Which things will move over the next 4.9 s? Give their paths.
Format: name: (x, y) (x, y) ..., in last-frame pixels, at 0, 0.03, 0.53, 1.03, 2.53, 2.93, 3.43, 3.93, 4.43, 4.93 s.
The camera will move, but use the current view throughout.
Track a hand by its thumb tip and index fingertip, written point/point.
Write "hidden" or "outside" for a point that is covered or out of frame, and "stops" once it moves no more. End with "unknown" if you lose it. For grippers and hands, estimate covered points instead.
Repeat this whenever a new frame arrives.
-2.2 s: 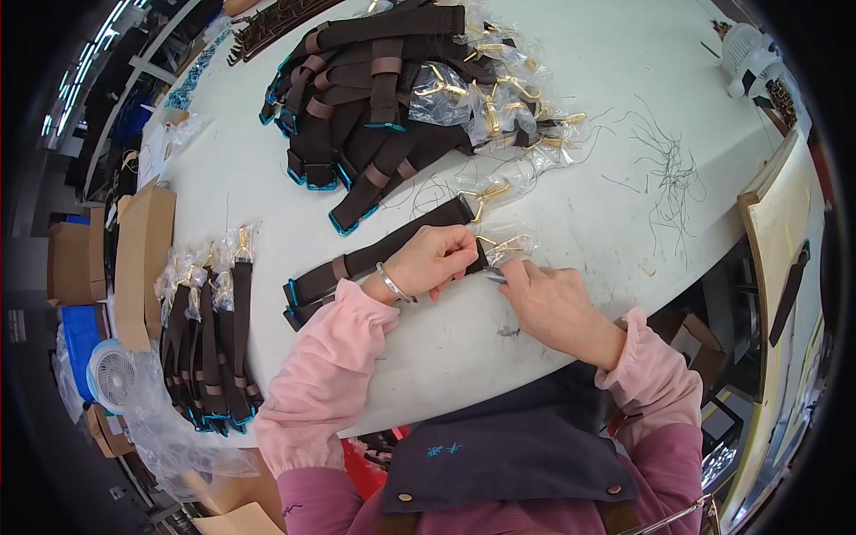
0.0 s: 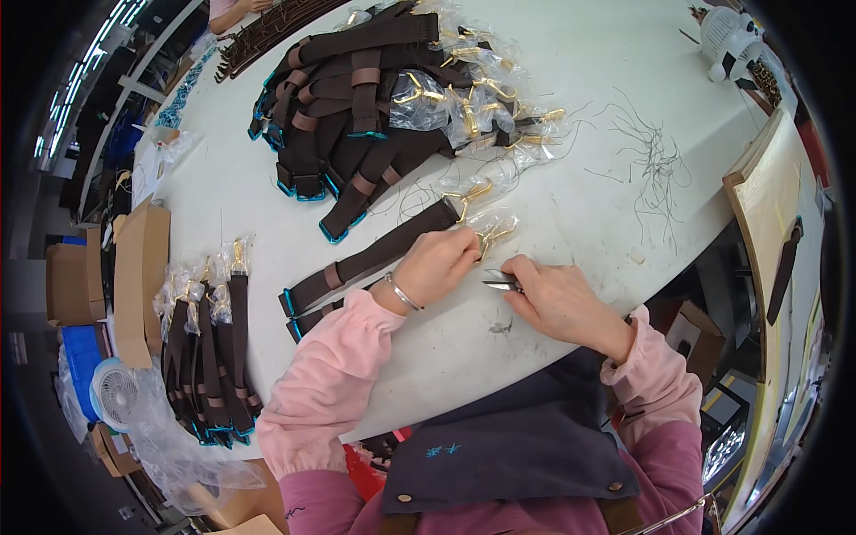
metal thread snips: (508, 282) (507, 281) (485, 266) (482, 263) (487, 246) (476, 247) (477, 252) stops
brown strap with gold clasp: (395, 284) (395, 282) (390, 285) (389, 283) (384, 304) stops
left hand: (476, 254)/(471, 253) (474, 251)/(467, 253) (471, 246)/(463, 257) (471, 246)/(463, 256) (447, 247)/(444, 246) (446, 243)/(445, 245) (446, 245)/(444, 240) (450, 244)/(441, 225) (447, 229)/(437, 216) (448, 273)/(447, 267)
right hand: (511, 294)/(518, 271) (508, 294)/(517, 273) (511, 282)/(509, 272) (511, 277)/(506, 267) (502, 258)/(494, 243) (491, 252)/(482, 239) (496, 257)/(485, 244) (494, 260)/(491, 247) stops

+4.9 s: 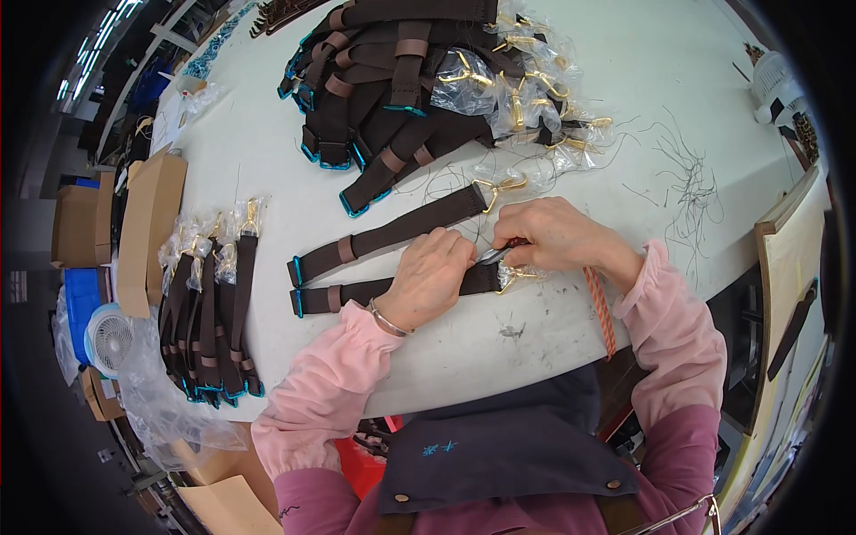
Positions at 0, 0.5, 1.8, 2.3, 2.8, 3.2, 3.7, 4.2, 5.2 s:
metal thread snips: (496, 253) (493, 255) (480, 270) (520, 205) (561, 272) (541, 325) (497, 207) (574, 166) (463, 116)
brown strap with gold clasp: (395, 290) (393, 290) (410, 347) stops
brown strap with gold clasp: (389, 234) (389, 234) (386, 230) (400, 222) (398, 275) (401, 338) (414, 330) stops
brown strap with gold clasp: (408, 8) (408, 8) (408, 8) (408, 8) (408, 8) (408, 8) (408, 8) (408, 8) (384, 95)
left hand: (466, 264)/(466, 258) (461, 263)/(465, 257) (401, 264)/(399, 230) (375, 234)/(389, 217) (342, 285)/(329, 258) (388, 355)/(370, 316) (399, 358)/(386, 316) (377, 104)/(370, 92) (389, 112)/(415, 97)
right hand: (512, 262)/(510, 248) (507, 265)/(504, 249) (504, 257)/(480, 236) (542, 201)/(530, 185) (556, 281)/(546, 259) (542, 317)/(538, 294) (510, 212)/(509, 171) (582, 170)/(582, 119) (479, 125)/(462, 77)

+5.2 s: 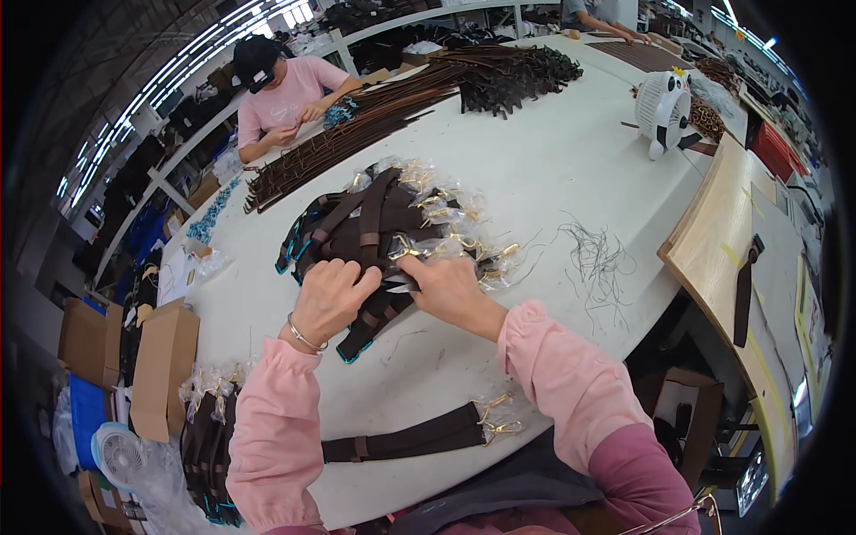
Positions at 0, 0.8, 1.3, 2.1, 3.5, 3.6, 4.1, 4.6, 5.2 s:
metal thread snips: (403, 284) (476, 348) (468, 351) (451, 353) (461, 383) (466, 383) (496, 339) (471, 366) (464, 366)
brown strap with gold clasp: (350, 278) (387, 388) (388, 391) (384, 392) (384, 391) (385, 391) stops
left hand: (356, 290)/(369, 278) (410, 386)/(410, 375) (443, 360)/(438, 358) (435, 361)/(432, 363) (428, 359)/(427, 362) (429, 357)/(428, 361) (433, 358)/(427, 351) (445, 368)/(444, 359) (444, 362)/(445, 352)
right hand: (414, 286)/(396, 258) (478, 354)/(480, 348) (465, 363)/(471, 349) (460, 359)/(463, 348) (470, 377)/(466, 364) (475, 376)/(471, 363) (496, 344)/(497, 334) (475, 375)/(481, 361) (471, 373)/(478, 361)

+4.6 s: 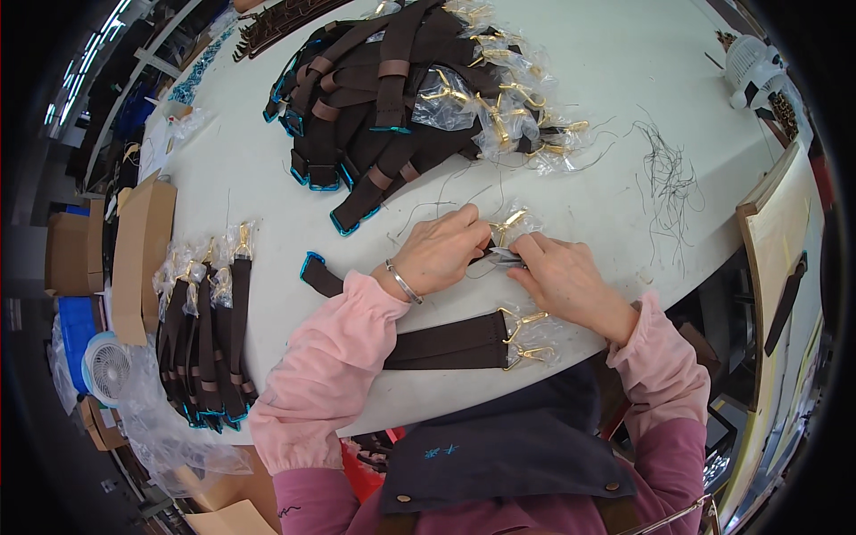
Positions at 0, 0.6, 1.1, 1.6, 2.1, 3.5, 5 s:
metal thread snips: (511, 259) (501, 257) (499, 259) (486, 272) (509, 217) (533, 224) (481, 236)
brown strap with gold clasp: (401, 277) (403, 275) (403, 273) (409, 272) (387, 262) (388, 275) (391, 277)
left hand: (475, 253)/(477, 243) (476, 246)/(480, 233) (478, 246)/(480, 230) (472, 219)/(470, 203) (443, 260)/(444, 249) (463, 257)/(460, 247) (455, 244)/(457, 244)
right hand: (513, 273)/(526, 257) (507, 267)/(520, 255) (503, 272)/(513, 257) (498, 280)/(501, 257) (511, 236)/(520, 222) (535, 234)/(540, 221) (496, 241)/(502, 228)

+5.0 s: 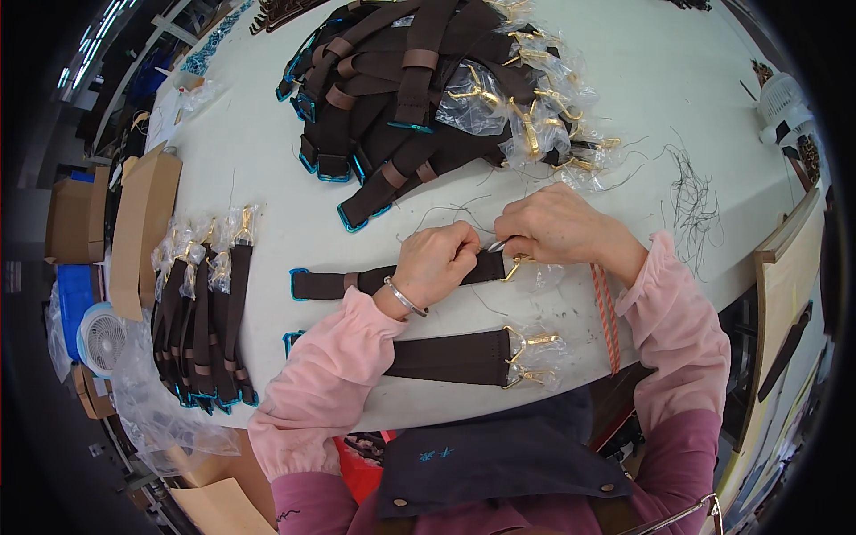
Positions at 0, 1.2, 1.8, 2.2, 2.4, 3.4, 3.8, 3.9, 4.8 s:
metal thread snips: (496, 246) (520, 288) (500, 280) (499, 281) (498, 280) (513, 278) (509, 271) (508, 271) (535, 257)
brown strap with gold clasp: (397, 278) (400, 280) (403, 279) (403, 280) (404, 279) (403, 275) (404, 275) (404, 275) (422, 269)
left hand: (468, 250)/(470, 251) (472, 228)/(479, 237) (468, 225)/(474, 237) (470, 225)/(473, 237) (476, 226)/(478, 239) (469, 280)/(474, 275) (485, 261)/(484, 257) (490, 262)/(487, 258) (479, 225)/(467, 198)
right hand: (512, 253)/(520, 240) (523, 304)/(538, 284) (503, 292)/(522, 282) (503, 291)/(521, 282) (503, 290)/(519, 282) (514, 289)/(532, 276) (514, 286)/(531, 275) (515, 284)/(529, 271) (539, 271)/(554, 251)

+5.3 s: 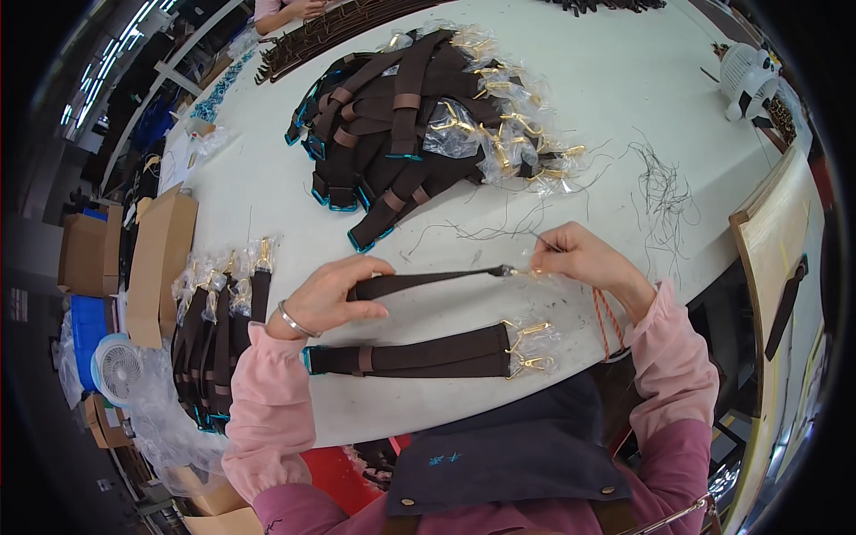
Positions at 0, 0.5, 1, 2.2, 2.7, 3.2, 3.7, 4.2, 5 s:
metal thread snips: (552, 249) (446, 248) (625, 175) (548, 199) (489, 242) (486, 246) (448, 244) (511, 258) (496, 243)
brown strap with gold clasp: (415, 280) (416, 333) stops
brown strap with gold clasp: (408, 86) (408, 86) (408, 86) (394, 207) (385, 266) (386, 264) (391, 282) (407, 278) (406, 282)
left hand: (386, 318)/(391, 276) (406, 374)/(420, 323) (413, 156)/(381, 130) (335, 252)/(359, 214) (374, 279)/(381, 243) (409, 268)/(412, 253) (426, 287)/(450, 261) (443, 274)/(446, 253) (460, 256)/(459, 248)
right hand: (529, 268)/(537, 275) (464, 241)/(463, 233) (616, 183)/(619, 162) (520, 199)/(522, 189) (490, 253)/(483, 235) (479, 266)/(471, 240) (447, 253)/(451, 227) (507, 261)/(509, 234) (504, 255)/(497, 240)

